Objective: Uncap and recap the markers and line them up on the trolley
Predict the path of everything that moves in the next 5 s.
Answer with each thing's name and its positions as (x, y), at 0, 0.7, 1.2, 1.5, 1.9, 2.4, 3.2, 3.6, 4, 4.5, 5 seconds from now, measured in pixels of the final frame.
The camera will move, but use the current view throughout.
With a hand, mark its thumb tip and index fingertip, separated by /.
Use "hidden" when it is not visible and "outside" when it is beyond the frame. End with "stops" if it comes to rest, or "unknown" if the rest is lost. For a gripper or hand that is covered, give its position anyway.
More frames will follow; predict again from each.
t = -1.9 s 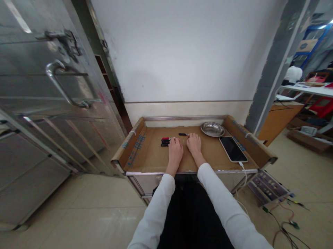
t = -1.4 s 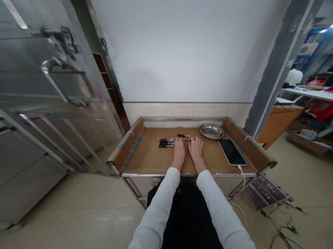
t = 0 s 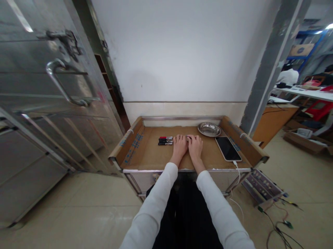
black marker: (187, 137) (185, 138) (180, 136) (171, 137) (166, 144) stops
left hand: (186, 141)/(186, 139) (182, 140)/(181, 140) (181, 138)/(180, 136) (173, 139)/(172, 137) (168, 144)/(166, 141) (172, 145)/(168, 143) (184, 145)/(186, 144) (184, 144)/(185, 143) (184, 145)/(185, 143) (184, 145)/(186, 143) (182, 142)/(184, 140)
right hand: (189, 138)/(188, 137) (191, 138)/(190, 138) (186, 143)/(184, 131) (187, 143)/(185, 137) (187, 144)/(184, 142) (187, 144)/(184, 142) (189, 143)/(188, 142) stops

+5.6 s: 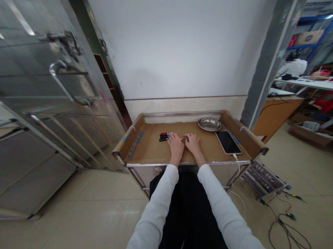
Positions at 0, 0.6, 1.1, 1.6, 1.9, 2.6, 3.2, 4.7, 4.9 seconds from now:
black marker: (171, 138) (184, 135) (184, 132) (180, 133) (179, 134) (181, 136) (185, 137) stops
left hand: (178, 139)/(178, 136) (180, 135)/(183, 130) (184, 135)/(184, 127) (176, 131)/(176, 128) (177, 135)/(178, 133) (175, 141)/(178, 139) (182, 137)/(183, 136) (180, 138)/(181, 138) (180, 139)/(181, 138)

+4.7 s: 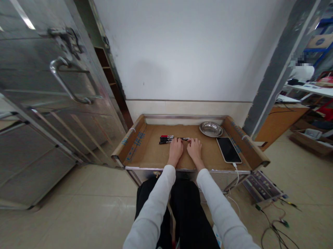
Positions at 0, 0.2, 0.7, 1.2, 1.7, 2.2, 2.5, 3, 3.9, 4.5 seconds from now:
black marker: (166, 142) (166, 142) (166, 142) (166, 142) (167, 142) (169, 144) (174, 147) (186, 138) (182, 141) (184, 142)
left hand: (181, 143)/(181, 143) (181, 144)/(181, 142) (181, 144)/(181, 141) (180, 143)/(181, 141) (163, 149)/(163, 142) (164, 146)/(164, 143) (170, 148)/(171, 148) (184, 135)/(183, 130) (179, 142)/(180, 140) (182, 145)/(184, 144)
right hand: (191, 144)/(189, 142) (191, 144)/(188, 141) (190, 144)/(186, 139) (189, 143)/(187, 137) (188, 141)/(187, 138) (189, 141)/(186, 139) (184, 141)/(181, 141) (190, 141)/(187, 140) (186, 143)/(187, 142) (186, 144)/(186, 144)

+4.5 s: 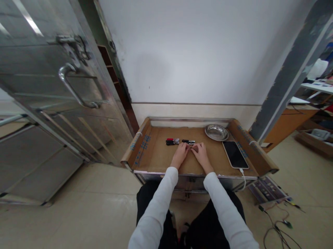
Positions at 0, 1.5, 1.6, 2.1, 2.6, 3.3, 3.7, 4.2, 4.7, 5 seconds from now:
black marker: (173, 144) (173, 144) (173, 144) (173, 144) (173, 144) (176, 152) (189, 147) (182, 140) (188, 145) (190, 147)
left hand: (188, 148)/(190, 148) (185, 148)/(187, 147) (184, 149)/(187, 146) (179, 152)/(181, 149) (171, 150)/(172, 143) (175, 153)/(173, 150) (189, 148)/(189, 144) (181, 138)/(178, 134) (187, 146)/(187, 144) (174, 150)/(179, 147)

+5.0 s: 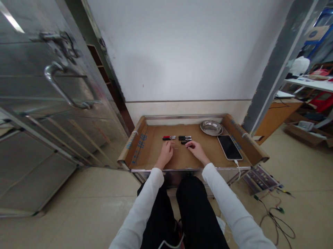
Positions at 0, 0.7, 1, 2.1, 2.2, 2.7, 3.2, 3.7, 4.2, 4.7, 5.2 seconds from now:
black marker: (169, 139) (169, 139) (169, 139) (169, 139) (169, 139) (169, 139) (167, 143) (183, 140) (181, 136) (184, 143) (183, 144)
left hand: (170, 148)/(175, 144) (184, 146)/(186, 145) (182, 145)/(183, 142) (182, 143)/(182, 144) (181, 142)/(181, 143) (164, 140)/(165, 135) (165, 145)/(164, 144) (182, 141)/(183, 138) (176, 132)/(176, 130) (181, 145)/(184, 144) (180, 146)/(183, 144)
right hand: (187, 147)/(186, 146) (190, 145)/(187, 143) (192, 144)/(187, 143) (193, 146)/(189, 145) (193, 146)/(189, 144) (186, 149)/(180, 147) (183, 144)/(181, 145) (190, 137)/(187, 138) (193, 142)/(192, 138) (187, 147)/(182, 141) (189, 146)/(186, 144)

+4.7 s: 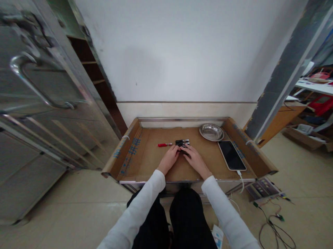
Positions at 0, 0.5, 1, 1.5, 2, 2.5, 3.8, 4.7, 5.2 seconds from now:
left hand: (178, 152)/(181, 151) (177, 153)/(180, 151) (175, 150)/(177, 148) (179, 156)/(181, 155) (176, 153)/(177, 151) (173, 149)/(174, 147) (177, 154)/(179, 153) (176, 153)/(179, 151) (160, 150)/(162, 145)
right hand: (184, 154)/(180, 148) (187, 154)/(183, 151) (188, 155)/(184, 154) (193, 153)/(188, 154) (187, 155)/(184, 153) (187, 156)/(180, 152) (187, 149)/(184, 147) (187, 151)/(184, 152) (184, 156)/(181, 157)

